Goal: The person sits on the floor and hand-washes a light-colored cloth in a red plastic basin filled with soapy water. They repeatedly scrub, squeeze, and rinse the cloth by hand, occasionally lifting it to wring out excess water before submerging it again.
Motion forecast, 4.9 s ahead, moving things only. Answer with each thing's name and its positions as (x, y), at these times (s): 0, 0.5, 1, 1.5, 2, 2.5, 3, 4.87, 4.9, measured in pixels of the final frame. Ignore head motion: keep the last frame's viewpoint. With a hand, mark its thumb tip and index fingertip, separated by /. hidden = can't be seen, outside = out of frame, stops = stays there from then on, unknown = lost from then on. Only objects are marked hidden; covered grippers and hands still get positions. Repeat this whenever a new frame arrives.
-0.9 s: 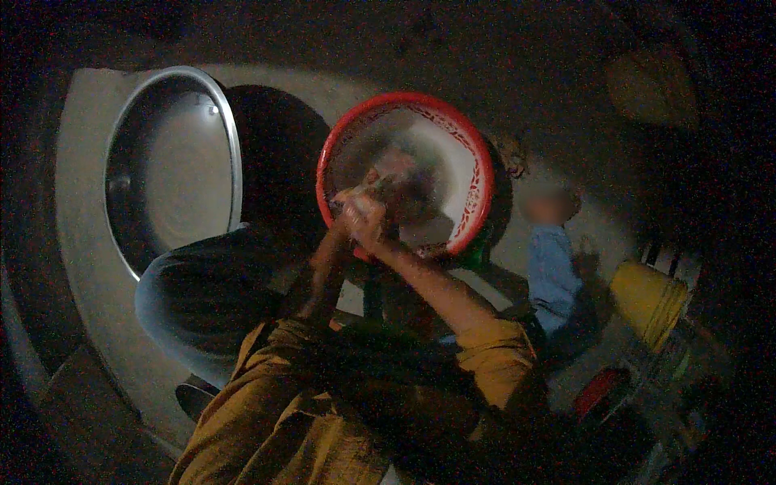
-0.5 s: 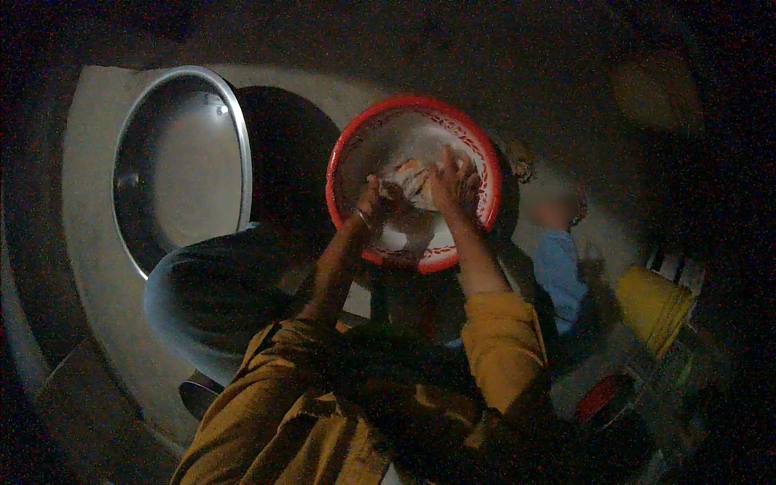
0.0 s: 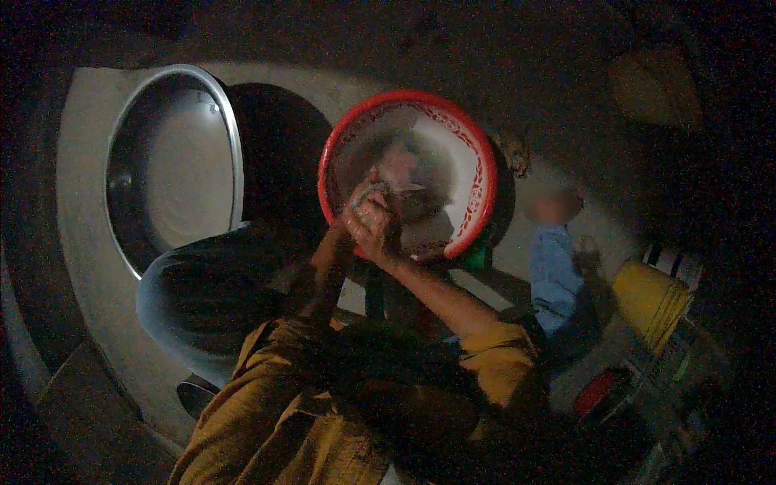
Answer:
light-colored wet cloth: (388, 183) (403, 175) (393, 181) (402, 175) (400, 176) (406, 177) (386, 183) stops
left hand: (361, 183)/(384, 189) (362, 173)/(385, 178) (359, 200)/(385, 207) (360, 173)/(386, 181) (360, 193)/(390, 203) (365, 173)/(394, 188) (359, 179)/(389, 189) stops
right hand: (355, 219)/(361, 207) (416, 175)/(426, 156) (360, 203)/(364, 192) (417, 176)/(425, 160) (365, 188)/(367, 176) (409, 182)/(418, 165) (365, 197)/(366, 184) (349, 219)/(359, 203) (351, 214)/(361, 199)

